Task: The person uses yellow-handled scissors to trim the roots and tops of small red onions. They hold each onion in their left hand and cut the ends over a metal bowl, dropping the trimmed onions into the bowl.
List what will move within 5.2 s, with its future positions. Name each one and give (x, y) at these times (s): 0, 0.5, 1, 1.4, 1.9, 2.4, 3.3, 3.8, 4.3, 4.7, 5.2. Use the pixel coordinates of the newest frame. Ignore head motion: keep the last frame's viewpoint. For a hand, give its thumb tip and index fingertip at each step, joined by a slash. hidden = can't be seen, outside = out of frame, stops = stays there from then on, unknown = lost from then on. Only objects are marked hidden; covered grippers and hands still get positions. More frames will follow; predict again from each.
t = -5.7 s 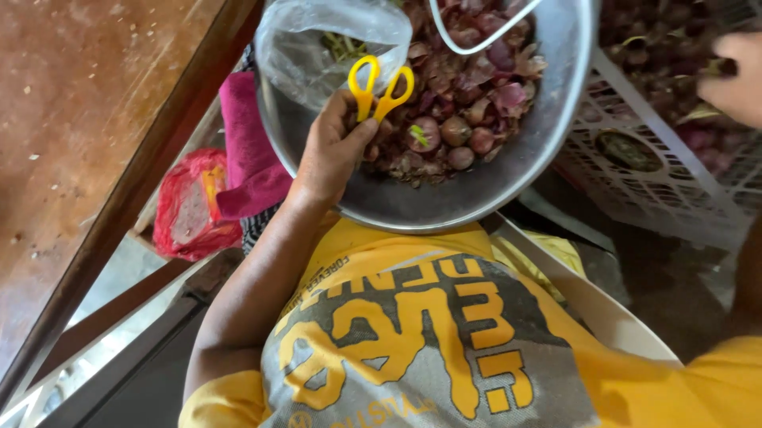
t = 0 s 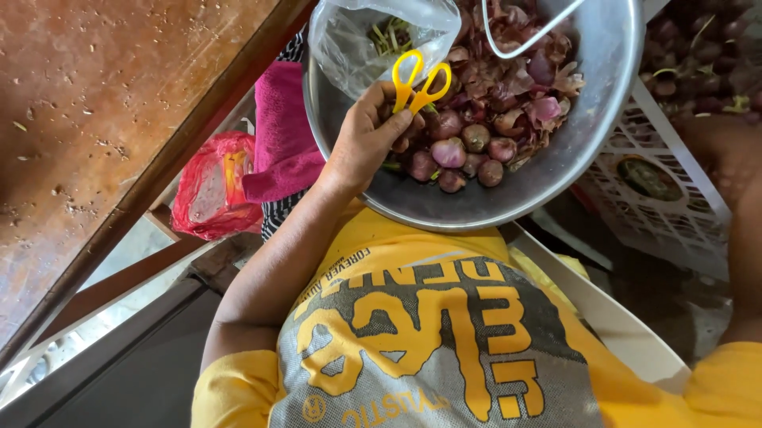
yellow-handled scissors: (412, 99) (411, 100) (411, 101) (408, 104) (406, 99) (387, 85) (441, 128) (466, 185) (470, 156) (482, 153) (516, 146)
handful of small red onions: hidden hidden hidden hidden hidden (711, 154) (469, 90) stops
left hand: (409, 111)/(413, 102) (409, 114)/(411, 102) (409, 114)/(414, 100) (406, 117)/(411, 106) (404, 113)/(407, 103) (392, 97)/(392, 88) (420, 149)/(431, 127) (448, 173)/(448, 173) (410, 143)/(393, 99) (425, 159)/(421, 131) (375, 135)/(384, 138)

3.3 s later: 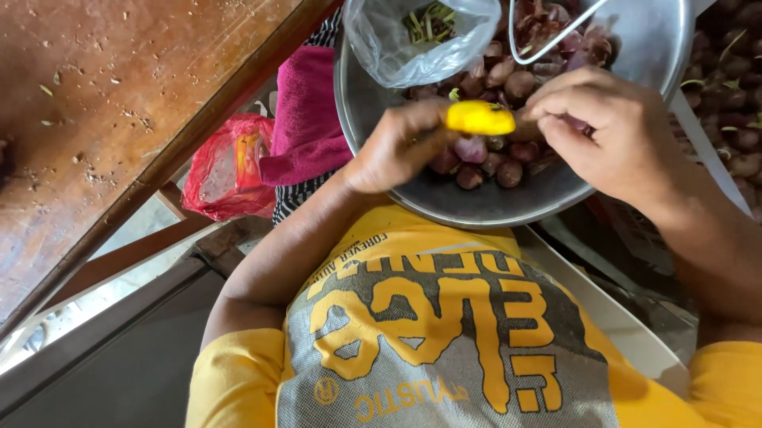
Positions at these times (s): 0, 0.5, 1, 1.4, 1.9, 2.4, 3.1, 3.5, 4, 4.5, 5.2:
yellow-handled scissors: (479, 118) (498, 177) (505, 148) (514, 147) (550, 141) (550, 139) (521, 136) (488, 101) (532, 95) (525, 84) (509, 85)
clear plastic bag of green sprouts: (421, 33) (421, 33) (421, 33) (421, 33) (421, 33) (421, 33) (421, 33) (437, 15) (444, 39) (449, 32) (441, 22)
red onion with a green sprout: (468, 118) (468, 118) (468, 118) (468, 118) (468, 118) (468, 118) (408, 104) hidden hidden hidden (392, 60)
left hand: (454, 138)/(468, 116) (482, 164)/(483, 163) (446, 130)/(437, 83) (463, 147)/(460, 118) (408, 121)/(418, 124) (417, 121)/(434, 121) (378, 75)/(398, 56) (392, 50)/(391, 48) (417, 60)/(406, 78) (436, 11)/outside (378, 13)/outside
right hand: (539, 111)/(539, 114) (510, 196)/(491, 151) (525, 174)/(503, 121) (529, 166)/(516, 120) (566, 151)/(556, 113) (563, 143)/(555, 114) (544, 157)/(529, 115) (510, 82)/(467, 35) (564, 127)/(542, 83) (546, 119)/(538, 69) (530, 106)/(511, 58)

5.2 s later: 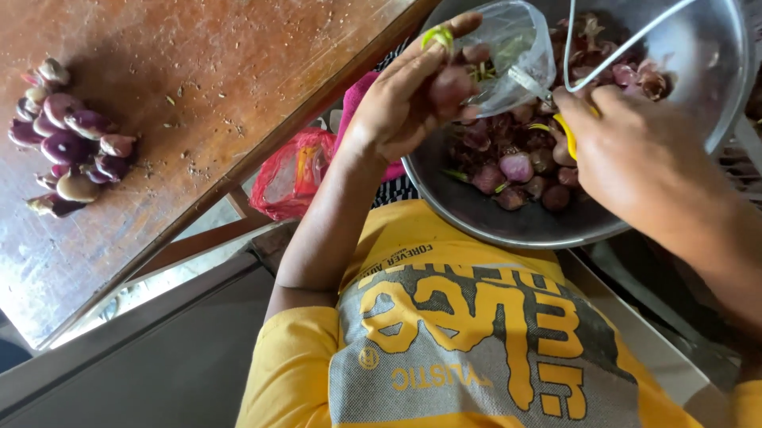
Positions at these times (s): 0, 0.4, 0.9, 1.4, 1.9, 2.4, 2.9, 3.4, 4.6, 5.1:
yellow-handled scissors: (557, 112) (522, 130) (505, 127) (506, 115) (507, 116) (510, 115) (508, 104) (499, 103) (509, 126) (514, 127)
clear plastic bag of green sprouts: (498, 57) (498, 57) (498, 57) (498, 57) (498, 57) (498, 57) (498, 57) (498, 57) (504, 50) (513, 53)
red onion with a green sprout: (450, 86) (461, 83) (455, 83) (458, 84) (461, 85) (464, 84) (470, 78) (463, 81) hidden hidden
left hand: (442, 48)/(474, 18) (471, 104)/(458, 56) (476, 107)/(451, 59) (478, 105)/(457, 60) (478, 108)/(453, 69) (478, 104)/(456, 68) (478, 100)/(463, 64) (470, 102)/(458, 69) (484, 45)/(486, 30) (483, 19)/(503, 10)
right hand: (577, 131)/(560, 87) (539, 164)/(516, 108) (521, 172)/(495, 114) (513, 152)/(487, 103) (514, 154)/(497, 96) (514, 151)/(496, 101) (500, 137)/(482, 111) (493, 131)/(474, 117) (512, 146)/(489, 132) (503, 149)/(504, 113)

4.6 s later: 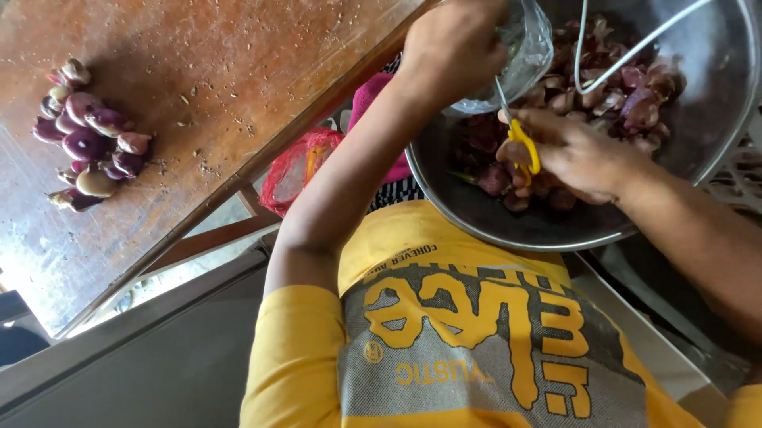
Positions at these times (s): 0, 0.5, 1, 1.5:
yellow-handled scissors: (513, 128) (518, 130) (533, 133) (533, 141)
red onion with a green sprout: hidden hidden (473, 66) (476, 97)
left hand: (490, 48)/(492, 33) (487, 22)/(508, 13) (460, 59)/(493, 49) (474, 131)/(470, 70)
right hand: (516, 149)/(494, 134) (506, 152)/(509, 115) (532, 178)/(518, 132) (547, 169)/(540, 120)

